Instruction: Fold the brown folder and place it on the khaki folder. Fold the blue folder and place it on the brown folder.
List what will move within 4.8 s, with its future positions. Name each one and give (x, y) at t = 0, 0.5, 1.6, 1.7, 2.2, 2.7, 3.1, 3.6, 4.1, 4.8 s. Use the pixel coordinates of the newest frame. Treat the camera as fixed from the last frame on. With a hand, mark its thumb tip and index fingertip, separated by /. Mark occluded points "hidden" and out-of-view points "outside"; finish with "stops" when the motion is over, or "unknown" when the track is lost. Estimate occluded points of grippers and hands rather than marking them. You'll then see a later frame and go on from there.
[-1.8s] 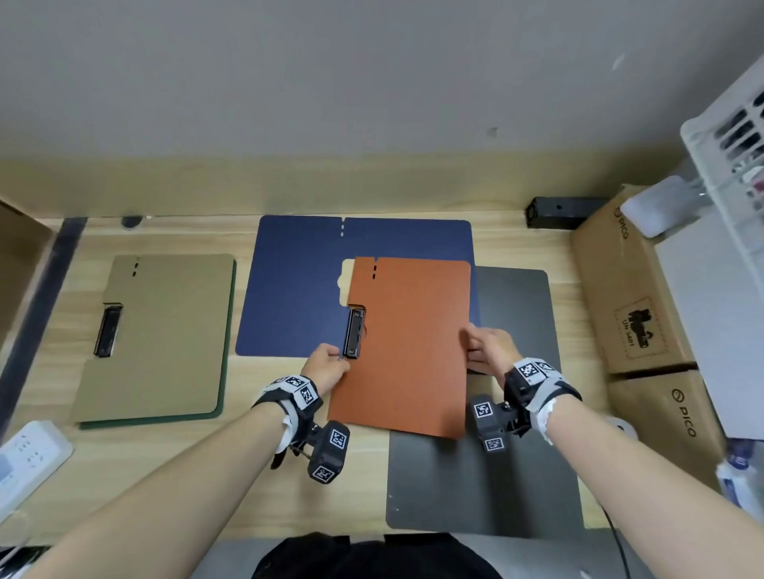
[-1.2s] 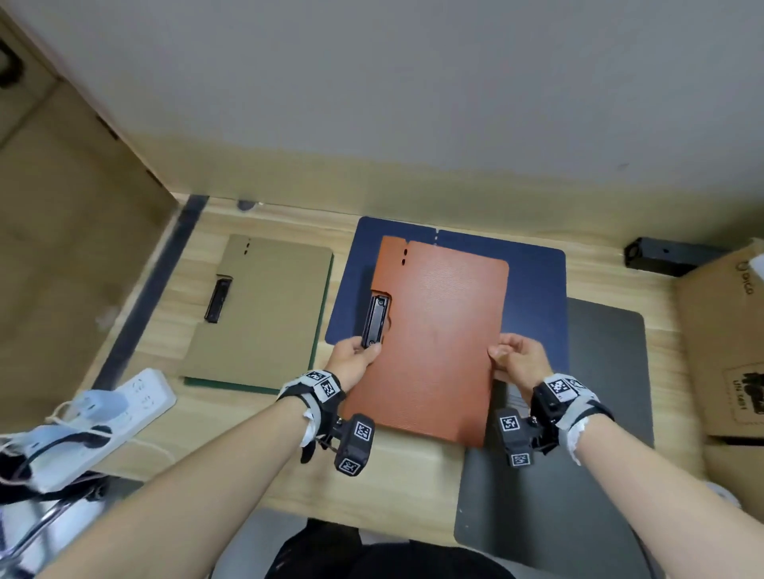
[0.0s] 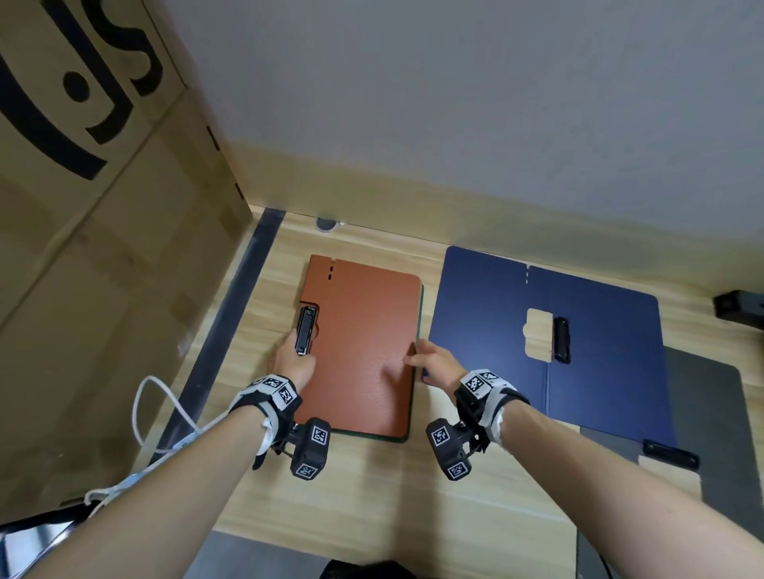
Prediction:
blue folder: (549, 344) (549, 344) (546, 342) (546, 343) (548, 340) (545, 342) (548, 342) (580, 340) (620, 372) (595, 387)
gray folder: (692, 460) (692, 460) (711, 502) (702, 504) (675, 488) stops
left hand: (306, 359)/(298, 331) (425, 349)/(419, 328) (593, 425)/(590, 383) (594, 421)/(589, 381) (538, 399)/(538, 381) (453, 387)/(419, 376) (458, 367)/(436, 374) (527, 352)/(534, 337) (612, 395)/(617, 354) (537, 406)/(551, 388)
right hand: (408, 360)/(411, 349) (549, 388)/(545, 387) (658, 462)/(668, 450) (659, 469)/(669, 458) (662, 426)/(670, 421) (636, 416)/(667, 405) (636, 417)/(668, 406) (632, 412)/(659, 413) (630, 425)/(637, 420) (638, 420)/(623, 437)

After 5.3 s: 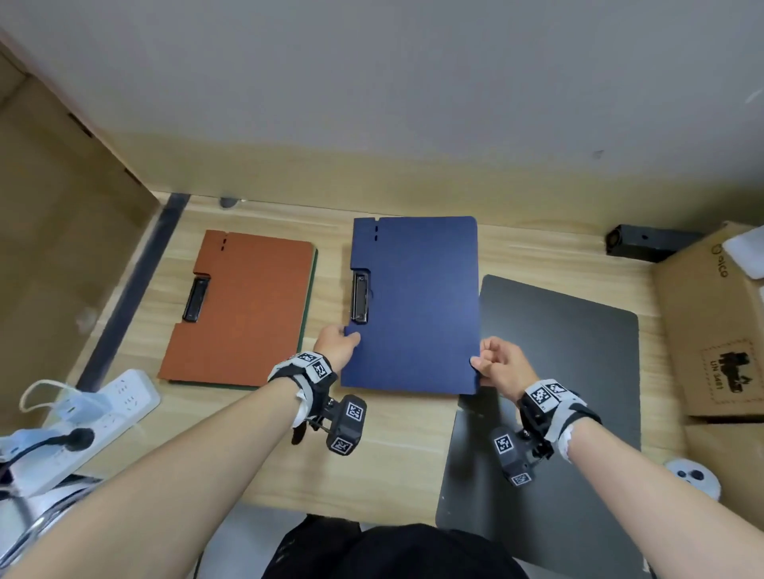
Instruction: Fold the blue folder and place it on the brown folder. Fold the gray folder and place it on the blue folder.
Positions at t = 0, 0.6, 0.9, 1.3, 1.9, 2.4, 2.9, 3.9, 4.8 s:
brown folder: (243, 308) (243, 308) (204, 253) (244, 251) (326, 255) stops
blue folder: (414, 306) (169, 282) (166, 277) (219, 271) (345, 286) (427, 300) stops
gray folder: (547, 418) (547, 418) (547, 418) (547, 418) (547, 418) (557, 422) (545, 423) (535, 402) (485, 369)
left hand: (356, 334)/(360, 336) (204, 326)/(200, 330) (224, 335)/(201, 323) (263, 333)/(236, 315) (335, 342)/(309, 316) (424, 360)/(436, 344) (444, 401)/(459, 402) (432, 359)/(430, 354) (392, 335)/(387, 313)
right hand: (475, 363)/(481, 360) (319, 356)/(322, 350) (299, 353)/(307, 352) (333, 350)/(343, 358) (414, 366)/(424, 371) (544, 408)/(548, 383) (533, 395)/(540, 382) (527, 375)/(538, 377) (500, 380)/(502, 361)

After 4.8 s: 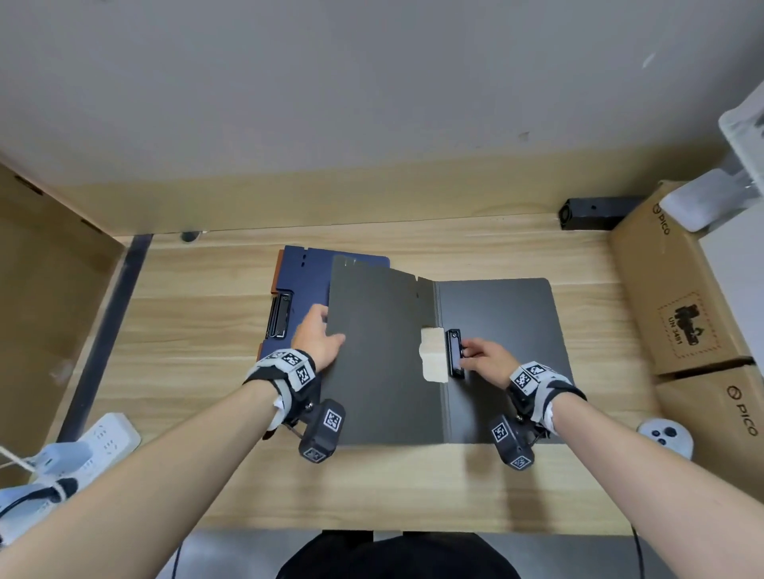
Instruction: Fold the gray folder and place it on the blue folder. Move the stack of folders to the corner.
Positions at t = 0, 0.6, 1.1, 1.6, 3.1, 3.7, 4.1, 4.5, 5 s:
brown folder: (277, 271) (277, 271) (277, 271) (277, 271) (277, 271) (290, 280) (320, 294) (345, 234) (414, 222)
blue folder: (306, 286) (306, 286) (306, 286) (306, 286) (306, 286) (245, 237) (307, 249) (371, 167) (410, 193)
gray folder: (439, 358) (416, 323) (488, 332) (487, 338) (319, 330) (339, 339) (374, 369) (403, 317) (434, 283)
left hand: (345, 339)/(336, 319) (316, 304)/(315, 281) (464, 303)/(463, 257) (442, 352)/(431, 332) (276, 331)/(269, 327) (312, 345)/(299, 351) (338, 382)/(327, 368) (362, 342)/(354, 296) (379, 296)/(374, 260)
right hand: (461, 366)/(463, 347) (469, 359)/(473, 330) (523, 331)/(514, 339) (535, 354)/(536, 347) (370, 342)/(387, 329) (369, 346)/(396, 342) (411, 378)/(418, 372) (441, 332)/(449, 314) (473, 279)/(485, 261)

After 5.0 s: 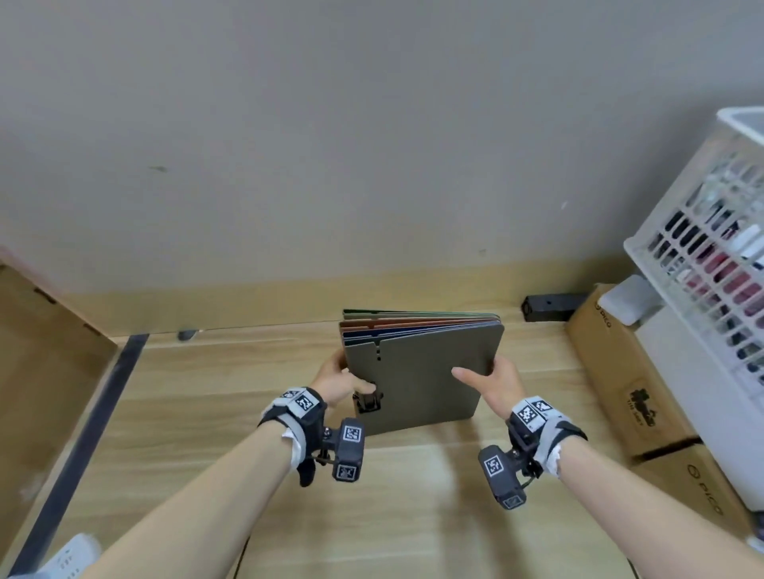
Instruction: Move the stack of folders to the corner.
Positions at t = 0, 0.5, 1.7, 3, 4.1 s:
brown folder: (400, 322) (398, 319) (372, 331) hidden hidden
blue folder: (406, 331) (404, 329) (380, 334) hidden hidden
gray folder: (421, 378) (417, 376) (400, 371) (191, 398) (164, 391)
khaki folder: (403, 315) (404, 313) (377, 323) hidden hidden
left hand: (373, 392)/(366, 358) (381, 374)/(352, 336) (354, 396)/(341, 368) (139, 411)/(131, 398) (112, 395)/(113, 387)
right hand: (455, 373)/(464, 356) (444, 361)/(467, 333) (430, 375)/(438, 365) (234, 387)/(244, 400) (196, 403)/(197, 401)

